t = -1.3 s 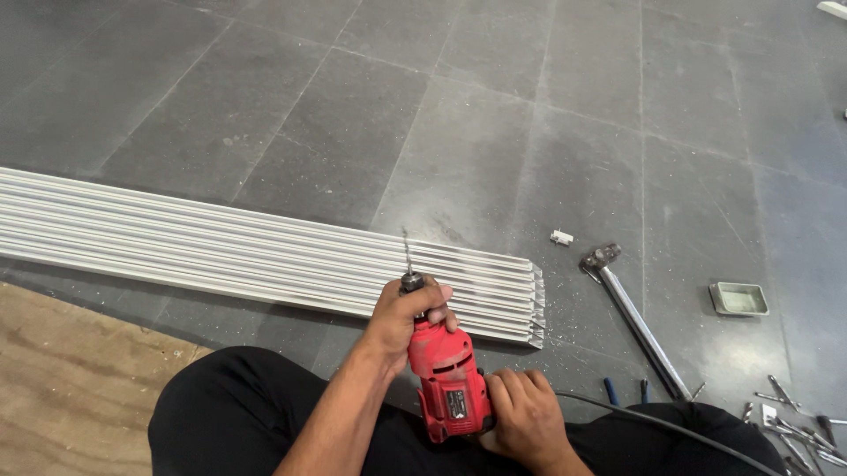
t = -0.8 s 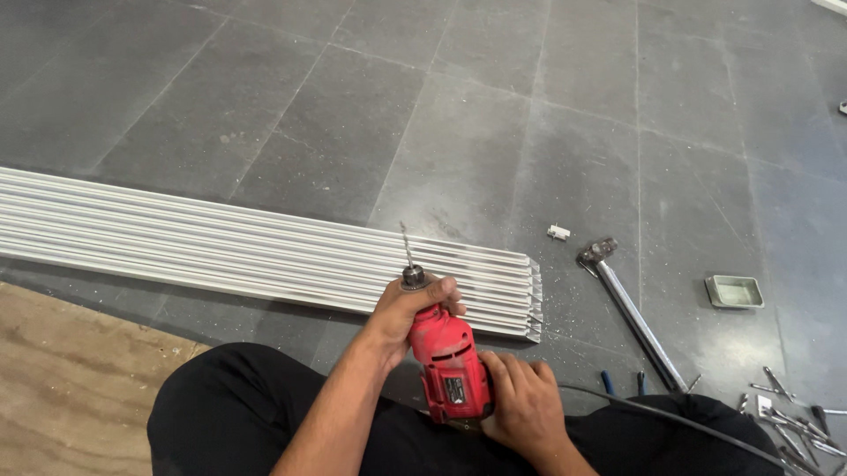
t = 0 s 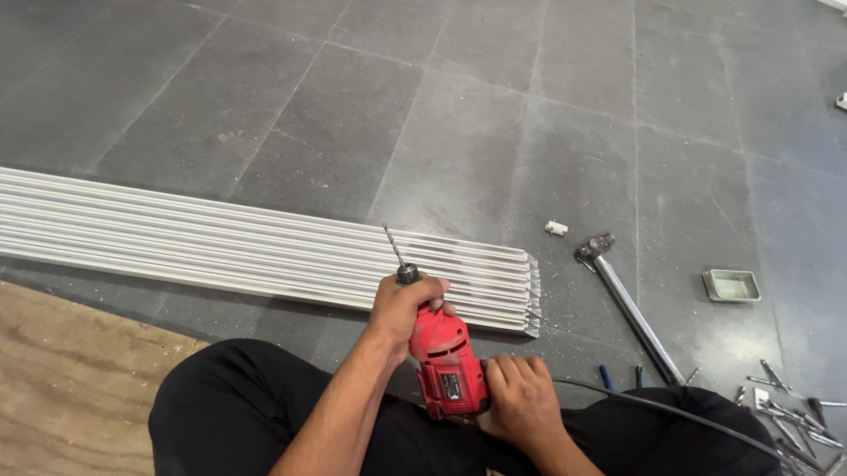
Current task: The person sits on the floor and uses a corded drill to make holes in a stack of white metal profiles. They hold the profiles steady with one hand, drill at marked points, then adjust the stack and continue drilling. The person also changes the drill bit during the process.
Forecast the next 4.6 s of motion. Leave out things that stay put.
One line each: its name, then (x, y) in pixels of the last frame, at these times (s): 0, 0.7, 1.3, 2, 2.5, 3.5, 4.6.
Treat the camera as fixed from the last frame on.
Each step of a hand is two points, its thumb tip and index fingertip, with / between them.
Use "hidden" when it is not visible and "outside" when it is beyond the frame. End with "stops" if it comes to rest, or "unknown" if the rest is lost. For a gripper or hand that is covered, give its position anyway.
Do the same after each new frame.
left hand: (444, 285)/(437, 295) (445, 286)/(439, 297) (439, 271)/(423, 258) (434, 273)/(432, 252) (418, 254)/(410, 238) (385, 243)/(410, 259) (424, 277)/(422, 288)
right hand: (478, 397)/(488, 366) (489, 396)/(485, 359) (488, 396)/(484, 359) (482, 397)/(482, 361) (483, 397)/(484, 363) (478, 400)/(484, 367) (493, 388)/(490, 351)

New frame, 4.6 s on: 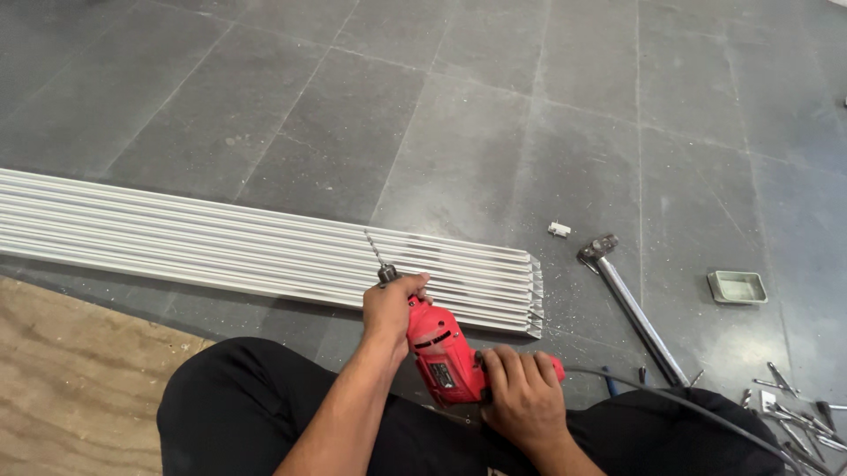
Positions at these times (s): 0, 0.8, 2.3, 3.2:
red corded drill: (441, 349) (442, 356) (444, 357) (464, 355)
left hand: (422, 276)/(420, 287) (426, 284)/(422, 292) (426, 274)/(424, 288) (438, 271)/(447, 291)
right hand: (491, 386)/(488, 349) (495, 392)/(491, 363) (493, 410)/(493, 365) (484, 413)/(474, 356)

